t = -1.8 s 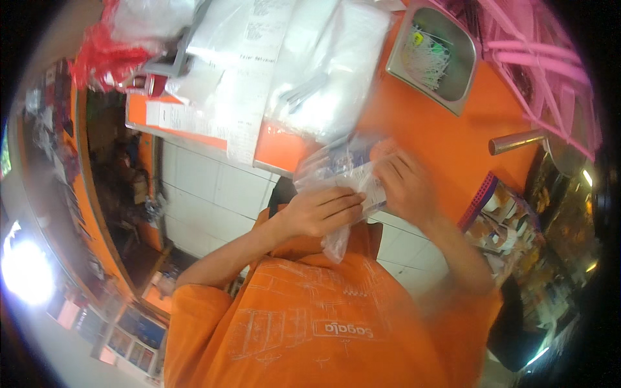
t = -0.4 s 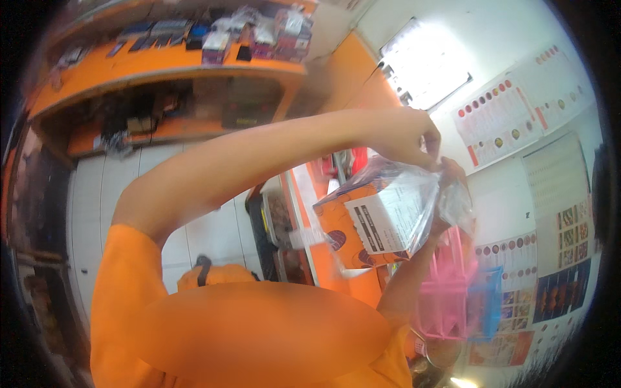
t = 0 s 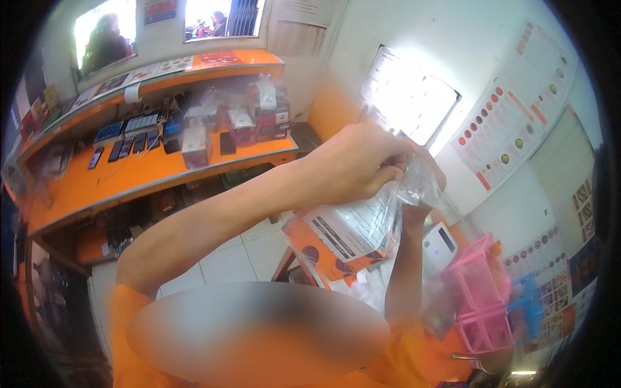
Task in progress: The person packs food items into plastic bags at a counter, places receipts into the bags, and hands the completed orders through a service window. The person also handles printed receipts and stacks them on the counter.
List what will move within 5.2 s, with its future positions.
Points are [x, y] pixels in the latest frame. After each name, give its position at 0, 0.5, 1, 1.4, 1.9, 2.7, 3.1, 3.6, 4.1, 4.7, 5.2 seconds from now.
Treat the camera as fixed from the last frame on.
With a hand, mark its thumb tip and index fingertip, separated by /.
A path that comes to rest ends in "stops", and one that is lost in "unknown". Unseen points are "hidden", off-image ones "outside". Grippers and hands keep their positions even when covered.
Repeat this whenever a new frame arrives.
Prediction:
clear bag of orange and blue food boxes: [347, 231] [307, 82] [265, 74] [232, 56] [243, 58] [229, 54] [229, 54] [228, 52] [239, 54] [243, 60] [242, 58]
left hand: [393, 173]/[393, 165] [328, 56]/[328, 53] [274, 55]/[278, 51] [253, 43]/[258, 48] [219, 50]/[217, 46] [214, 73]/[213, 66] [212, 72]/[213, 64] [209, 71]/[210, 66] [208, 75]/[209, 68] [211, 69]/[209, 64] [211, 69]/[207, 71]
right hand: [394, 165]/[402, 146] [326, 53]/[335, 42] [283, 55]/[284, 48] [257, 47]/[258, 42] [257, 36]/[258, 35] [231, 48]/[238, 48] [232, 49]/[239, 49] [236, 46]/[237, 42] [247, 43]/[250, 46] [251, 45]/[257, 48] [249, 45]/[258, 49]

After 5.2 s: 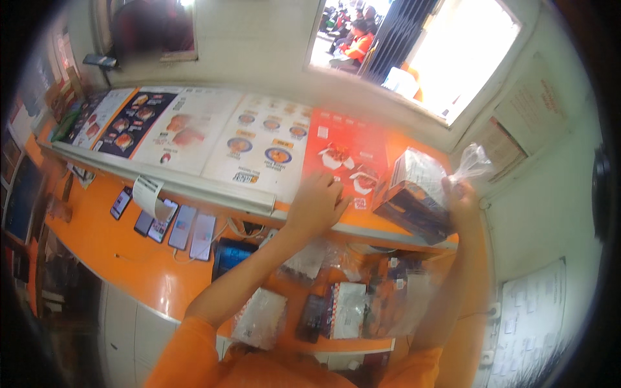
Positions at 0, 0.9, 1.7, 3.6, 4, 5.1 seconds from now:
clear bag of orange and blue food boxes: [415, 194] [416, 195] [414, 198] hidden [435, 194] [425, 200]
left hand: [345, 198]/[335, 197] [345, 203]/[337, 193] [348, 201]/[343, 189] [352, 225]/[353, 215] [351, 229]/[357, 207] [275, 299]/[276, 287]
right hand: [444, 180]/[452, 190] [437, 182]/[446, 187] [445, 189]/[448, 177] unknown

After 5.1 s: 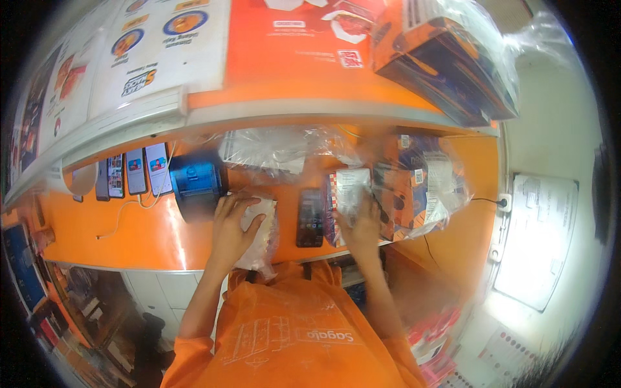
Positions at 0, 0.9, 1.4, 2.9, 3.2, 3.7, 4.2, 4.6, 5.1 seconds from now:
small bagged checkered food box: [254, 231] [245, 230] [245, 230] [252, 229] [256, 234] [248, 241] [239, 240] [244, 239] [251, 240]
small bagged checkered food box: [350, 199] [346, 219] [346, 225] [351, 217] stops
left hand: [259, 216]/[255, 202] [320, 245]/[309, 214] [313, 245]/[304, 210] [237, 198]/[219, 177] [240, 228]/[226, 215] [218, 262]/[213, 255] [219, 250]/[214, 241] [221, 221]/[213, 210] [237, 210]/[232, 200]
right hand: [348, 203]/[364, 191] [339, 245]/[345, 248] [339, 251]/[342, 254] [356, 212]/[364, 189] [271, 222]/[273, 192] [267, 276]/[261, 247] [367, 241]/[389, 211] [415, 183]/[427, 182] [431, 186]/[426, 196]

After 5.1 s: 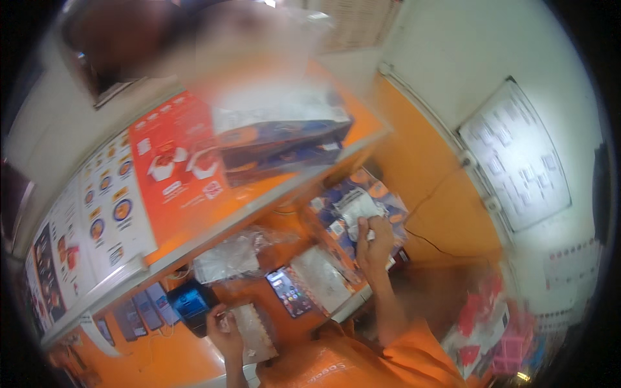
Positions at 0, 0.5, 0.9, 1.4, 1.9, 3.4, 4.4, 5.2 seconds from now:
clear bag of orange and blue food boxes: [279, 126] [279, 126] [279, 126] [271, 128] [270, 137] [260, 144] [366, 247] [259, 305]
left hand: [231, 314]/[224, 308] [229, 314]/[224, 310] [211, 313]/[201, 308] [241, 223]/[225, 197] [243, 235]/[228, 199] [244, 231]/[226, 202] [246, 334]/[220, 327] [224, 312]/[235, 295]
right hand: [362, 220]/[366, 229] [363, 223]/[368, 237] [356, 202]/[369, 186] [293, 100]/[299, 86] [313, 99]/[322, 104] [295, 93]/[300, 87] [437, 163]/[425, 159] [266, 284]/[261, 287]

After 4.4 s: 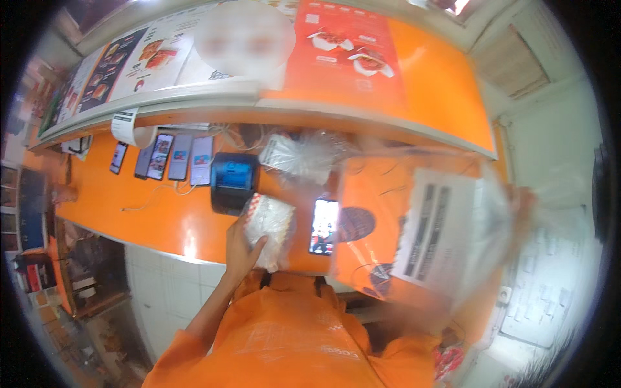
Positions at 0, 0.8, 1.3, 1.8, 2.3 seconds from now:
clear bag of orange and blue food boxes: [422, 231] [315, 208] [291, 180] [300, 188] [311, 192]
left hand: [263, 234]/[246, 212] [278, 194]/[291, 191] [186, 237]/[180, 225] [122, 134]/[123, 125] [145, 146]/[149, 137]
right hand: [514, 205]/[506, 198] [366, 182]/[351, 186] [298, 194]/[307, 182] [308, 201]/[322, 195] [316, 202]/[326, 197]

